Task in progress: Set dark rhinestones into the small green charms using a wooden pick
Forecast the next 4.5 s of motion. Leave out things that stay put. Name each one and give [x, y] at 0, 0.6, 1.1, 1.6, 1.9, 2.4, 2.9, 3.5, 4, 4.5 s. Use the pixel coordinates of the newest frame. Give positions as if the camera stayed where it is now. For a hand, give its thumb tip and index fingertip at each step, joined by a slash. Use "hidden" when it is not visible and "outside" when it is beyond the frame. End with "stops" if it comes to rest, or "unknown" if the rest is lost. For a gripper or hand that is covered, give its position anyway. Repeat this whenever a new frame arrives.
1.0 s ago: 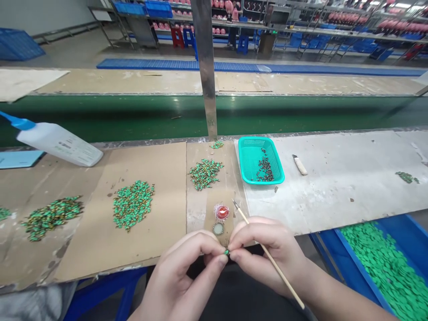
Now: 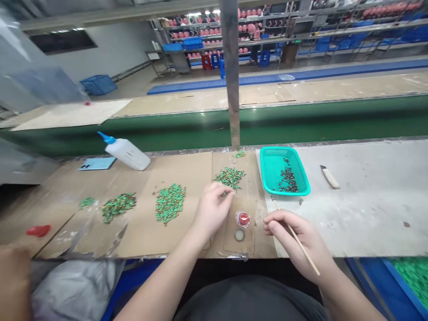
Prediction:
thin wooden pick with dark tip: [298, 239] [315, 236] [313, 248] [280, 203] [276, 205] [275, 210] [281, 216] [281, 228] [285, 230] [286, 228]
small green charm: hidden hidden hidden [208, 224] [223, 232] [223, 230] [233, 229] [237, 241] [239, 244] [237, 246]
left hand: [235, 192]/[234, 192] [178, 216]/[173, 210] [174, 217]/[170, 213] [208, 225]/[205, 235] [220, 231]/[219, 241] [221, 228]/[221, 238] [234, 226]/[229, 239] [235, 237]/[235, 245] [237, 238]/[235, 248] [237, 241]/[235, 250]
right hand: [267, 221]/[262, 228] [301, 216]/[281, 221] [284, 231]/[279, 230] [267, 207]/[266, 208] [259, 207]/[264, 211] [259, 216]/[264, 214] [263, 220]/[269, 220] [261, 237]/[262, 236] [258, 241]/[260, 240] [258, 241]/[262, 241]

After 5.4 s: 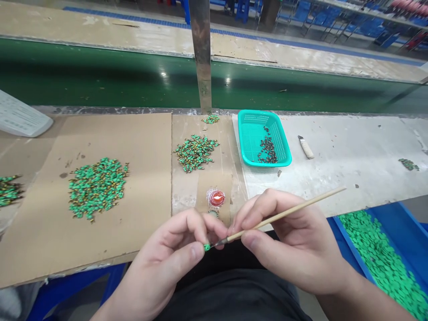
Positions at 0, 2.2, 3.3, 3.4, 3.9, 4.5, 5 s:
thin wooden pick with dark tip: [281, 216] [279, 155] hidden hidden [268, 306] [284, 260] [270, 242]
small green charm: [207, 247] hidden outside outside [193, 278] [210, 246] [212, 233]
tiny dark rhinestone: hidden hidden hidden hidden [222, 304] [217, 243] hidden
right hand: [237, 236]/[245, 240] [255, 159]/[253, 165] unknown

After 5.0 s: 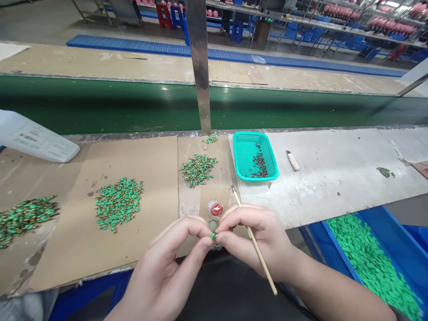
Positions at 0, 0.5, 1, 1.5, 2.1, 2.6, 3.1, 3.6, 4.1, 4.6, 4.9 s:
thin wooden pick with dark tip: [254, 241] [256, 240] [258, 242] [259, 240] [258, 237] [276, 218] [275, 203] [246, 192] [246, 194] [261, 217] [261, 221]
small green charm: [213, 236] [219, 235] [222, 235] [224, 234] [224, 230] hidden hidden hidden hidden hidden hidden
small green charm: hidden hidden hidden hidden hidden hidden hidden [185, 214] [200, 224] [209, 246] [209, 247]
left hand: [206, 234]/[210, 247] [212, 236]/[215, 249] [217, 235]/[217, 249] [220, 234]/[218, 249] [219, 228]/[220, 240] [180, 173]/[177, 165] [152, 178]/[151, 174] [189, 217]/[182, 224] [202, 224]/[198, 236] [211, 243]/[208, 252] [209, 245]/[206, 256]
right hand: [214, 237]/[216, 245] [221, 237]/[222, 247] [225, 235]/[225, 245] [226, 233]/[227, 244] [225, 227]/[227, 237] [256, 199]/[241, 211] [253, 202]/[247, 200] [231, 196]/[236, 200] [233, 197]/[236, 200] [237, 230]/[240, 230] [234, 235]/[236, 235]

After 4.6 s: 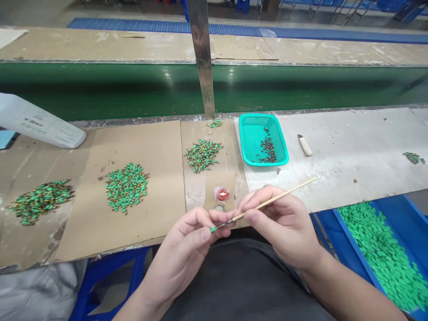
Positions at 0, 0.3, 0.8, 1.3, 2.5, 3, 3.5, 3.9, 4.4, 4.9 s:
thin wooden pick with dark tip: [269, 202] [269, 205] [270, 207] [272, 206] [311, 181] [264, 147] [258, 146] [268, 211] [264, 226] [262, 226]
small green charm: [213, 229] [212, 230] [213, 233] [213, 234] [209, 230] [211, 230] [213, 230] [215, 230] [219, 234] [219, 237]
right hand: [242, 214]/[245, 214] [239, 219]/[241, 219] [237, 221]/[238, 224] [238, 222]/[241, 224] [278, 182]/[274, 184] [254, 151]/[255, 150] [250, 153]/[252, 151] [243, 214]/[244, 220] [224, 234]/[227, 244] [226, 233]/[224, 250]

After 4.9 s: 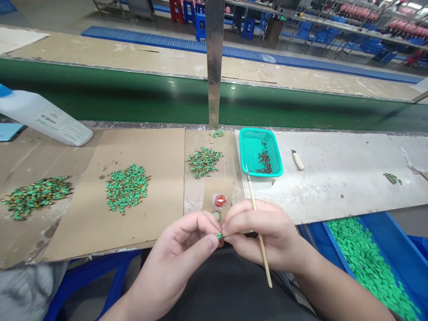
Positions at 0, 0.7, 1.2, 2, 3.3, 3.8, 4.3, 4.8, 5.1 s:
thin wooden pick with dark tip: [259, 228] [261, 236] [266, 240] [262, 243] [266, 251] [253, 237] [289, 228] [281, 211] [274, 204]
small green charm: [219, 236] [220, 242] [222, 245] [221, 243] [223, 256] hidden hidden hidden hidden
tiny dark rhinestone: [223, 236] [225, 241] [227, 245] hidden hidden hidden hidden hidden hidden
left hand: [222, 233]/[217, 248] [221, 239]/[220, 254] [224, 242]/[220, 259] [221, 240]/[215, 260] [203, 257]/[222, 266] [202, 198]/[203, 202] [171, 168]/[168, 161] [154, 175]/[151, 167] [150, 169]/[145, 172]
right hand: [226, 234]/[225, 248] [225, 242]/[224, 252] [224, 252]/[230, 256] [224, 247]/[224, 255] [224, 259]/[225, 266] [224, 227]/[219, 229] [279, 209]/[257, 214] [260, 199]/[254, 203] [255, 196]/[250, 198]

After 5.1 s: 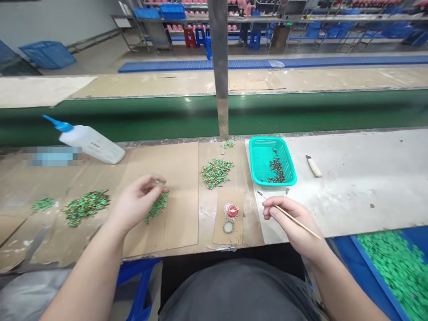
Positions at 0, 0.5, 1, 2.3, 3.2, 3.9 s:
thin wooden pick with dark tip: [289, 215] [277, 200] [263, 198] [269, 216] [274, 221] [275, 219]
small green charm: hidden hidden [213, 220] [224, 232] stops
left hand: [170, 181]/[167, 184] [189, 201]/[185, 205] [215, 223]/[211, 221] [224, 227]/[223, 237] [226, 229]/[224, 237] [227, 231]/[226, 238]
right hand: [268, 206]/[263, 208] [260, 200]/[254, 201] [252, 198]/[254, 204] [248, 220]/[250, 224] [246, 227]/[246, 229] [251, 225]/[251, 229]

